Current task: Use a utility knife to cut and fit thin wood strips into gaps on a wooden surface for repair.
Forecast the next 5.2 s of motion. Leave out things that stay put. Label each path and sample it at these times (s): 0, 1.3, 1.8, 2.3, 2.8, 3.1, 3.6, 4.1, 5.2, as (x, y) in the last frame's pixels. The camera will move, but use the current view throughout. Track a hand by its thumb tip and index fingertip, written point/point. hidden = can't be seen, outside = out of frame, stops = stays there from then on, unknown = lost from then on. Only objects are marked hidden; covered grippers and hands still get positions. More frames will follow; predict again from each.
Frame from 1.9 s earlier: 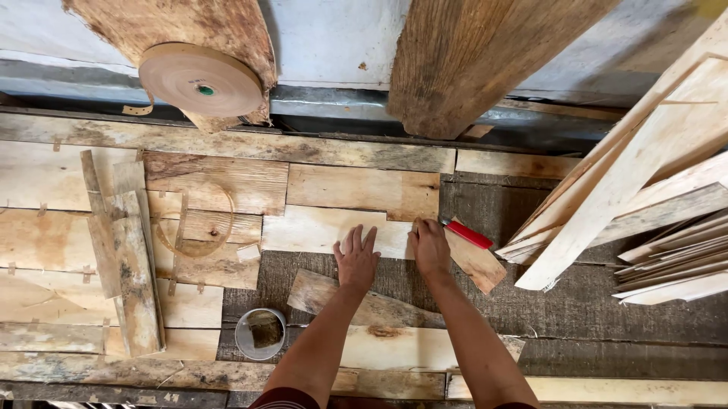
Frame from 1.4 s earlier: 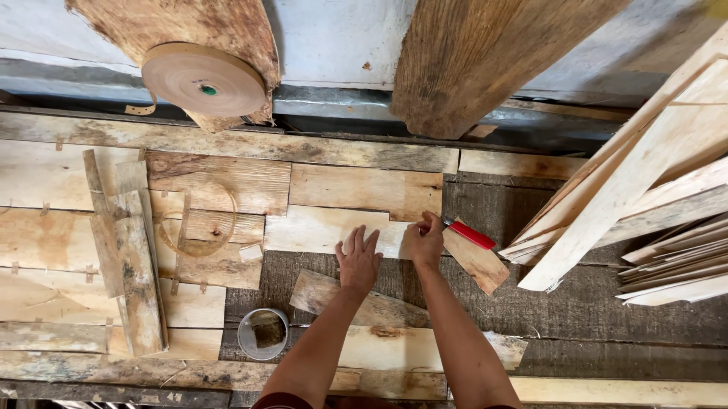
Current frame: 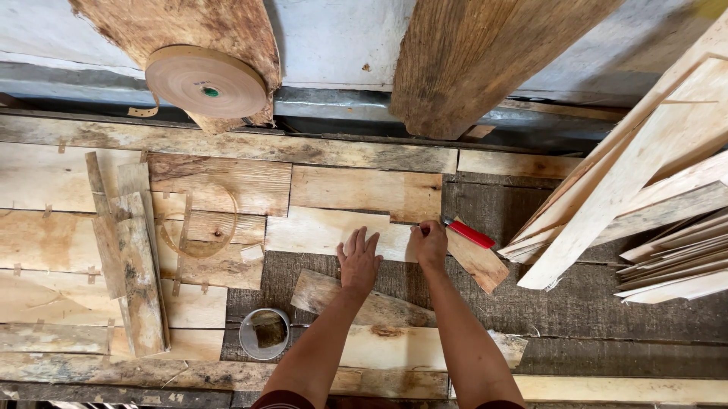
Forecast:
thin wood sliver: (416, 226) (402, 229) hidden hidden hidden hidden (392, 243) stops
left hand: (379, 256)/(375, 233) (379, 255)/(376, 231) (382, 259)/(378, 232) (381, 255)/(377, 229) (381, 254)/(377, 229) (380, 254)/(377, 227) (373, 246)/(367, 226) (356, 240)/(319, 204) (356, 239)/(338, 214)
right hand: (413, 226)/(422, 227) (411, 235)/(413, 236) (412, 243)/(419, 233) (413, 244)/(418, 233) (409, 247)/(416, 235) (408, 251)/(413, 238) (405, 251)/(409, 248) stops

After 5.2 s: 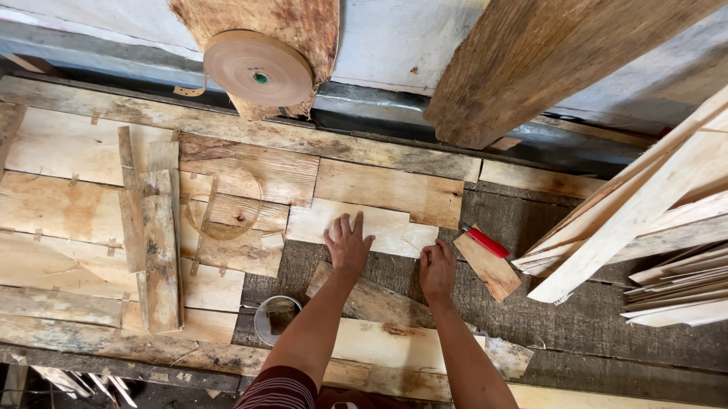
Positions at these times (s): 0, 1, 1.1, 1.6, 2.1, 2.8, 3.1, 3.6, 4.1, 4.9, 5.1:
thin wood sliver: (409, 243) (420, 258) (416, 264) (378, 276) (308, 259) (270, 251) (260, 252) (261, 254) (271, 243) (285, 248) (292, 253)
small pale veneer chip: (272, 241) (272, 241) (272, 241) (272, 241) (272, 241) (270, 243) (271, 244) (272, 244) (274, 247) (285, 251) (293, 262)
left hand: (373, 238)/(358, 211) (369, 247)/(360, 224) (369, 255)/(363, 236) (350, 279)/(349, 268) (261, 258)/(255, 240) (259, 253)/(257, 237) (256, 255)/(257, 236) (258, 253)/(257, 238) (257, 247)/(259, 237) (280, 255)/(279, 250) (286, 269)/(281, 258)
right hand: (423, 254)/(426, 251) (429, 266)/(431, 264) (424, 273)/(425, 269) (384, 287)/(385, 280) (310, 270)/(313, 264) (280, 252)/(281, 246) (270, 254)/(271, 250) (271, 257)/(271, 239) (277, 247)/(280, 244) (286, 250)/(287, 250) (295, 261)/(300, 258)

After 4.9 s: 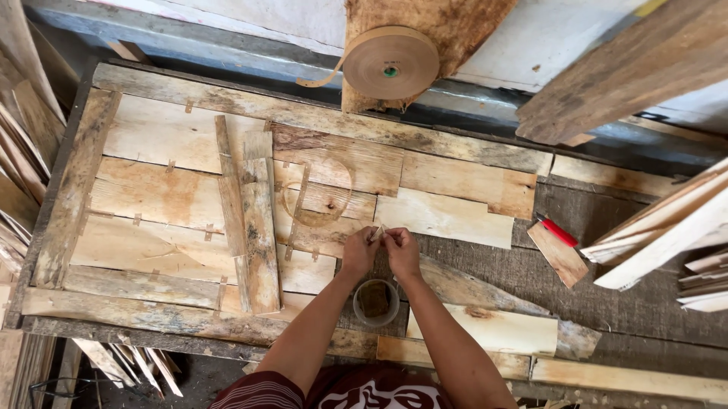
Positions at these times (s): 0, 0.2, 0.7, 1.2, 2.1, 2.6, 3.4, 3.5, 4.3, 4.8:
red utility knife: (556, 231) (556, 231) (556, 231) (556, 231) (539, 232) (490, 257) (446, 283) (464, 278) (394, 252) (381, 247)
round plastic cup with sponge: (375, 301) (375, 301) (375, 301) (375, 301) (375, 301) (375, 301) (410, 288) (426, 280) (449, 276) (449, 276)
thin wood sliver: (383, 232) (390, 236) (432, 293) hidden hidden hidden hidden hidden hidden hidden
small pale veneer chip: (375, 235) (384, 245) (424, 303) hidden hidden hidden hidden hidden hidden hidden
left hand: (380, 238)/(377, 233) (392, 251)/(384, 241) (437, 284)/(434, 276) (476, 298)/(475, 282) (490, 292)/(481, 264) (461, 278)/(460, 262) (373, 290)/(369, 282) (364, 286)/(360, 275) (355, 266)/(356, 241) (355, 268)/(359, 234)
right hand: (385, 233)/(384, 234) (394, 244)/(397, 241) (437, 305)/(430, 299) (472, 334)/(466, 326) (552, 241)/(562, 225) (493, 267)/(496, 263) (434, 291)/(437, 290) (448, 286)/(451, 287) (385, 259)/(392, 252) (375, 256)/(388, 233)

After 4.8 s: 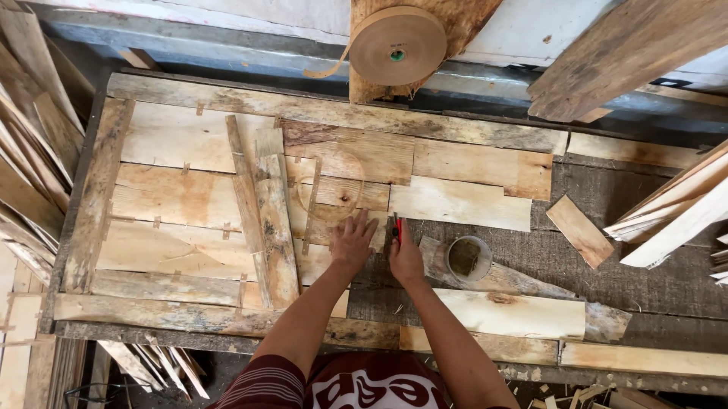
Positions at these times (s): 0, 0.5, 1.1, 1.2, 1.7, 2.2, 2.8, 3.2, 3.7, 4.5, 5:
left hand: (373, 252)/(376, 218) (375, 252)/(378, 211) (379, 243)/(382, 211) (379, 241)/(382, 212) (377, 240)/(382, 211) (378, 238)/(382, 210) stops
right hand: (393, 239)/(406, 216) (391, 238)/(404, 211) (388, 241)/(402, 211) (387, 240)/(402, 211) (382, 237)/(398, 211) (382, 236)/(397, 209) (382, 235)/(396, 211) (379, 237)/(396, 213) (381, 244)/(397, 218) (381, 253)/(395, 225) (380, 263)/(396, 232)

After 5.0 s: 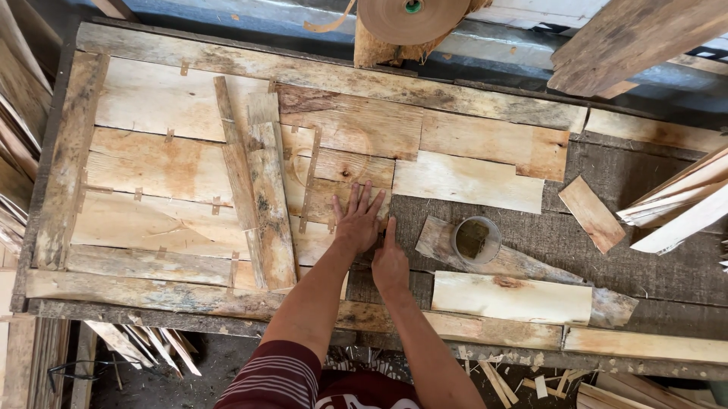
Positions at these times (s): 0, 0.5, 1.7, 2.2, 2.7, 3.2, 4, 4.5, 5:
right hand: (379, 250)/(396, 218) (379, 260)/(396, 228) (389, 221)/(405, 191) (383, 221)/(400, 192) (382, 226)/(400, 201) (383, 241)/(399, 211) (395, 235)/(411, 204) (392, 219)/(406, 190) (388, 225)/(402, 198)

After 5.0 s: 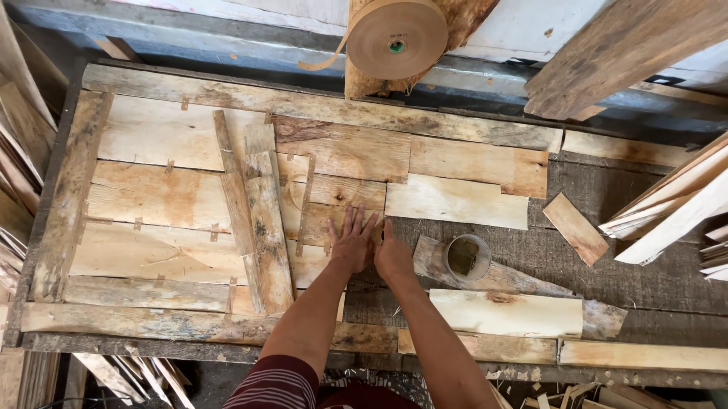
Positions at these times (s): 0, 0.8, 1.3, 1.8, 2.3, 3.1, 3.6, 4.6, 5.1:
red utility knife: (382, 235) (390, 249) (386, 227) (388, 228) (389, 229) (387, 233) (408, 229) (413, 238) (408, 232)
right hand: (380, 244)/(391, 217) (388, 263)/(399, 235) (384, 238)/(395, 209) (380, 246)/(391, 222) (387, 240)/(399, 212) (384, 242)/(392, 220) (409, 245)/(416, 233) (384, 243)/(386, 241) (405, 246)/(412, 226)

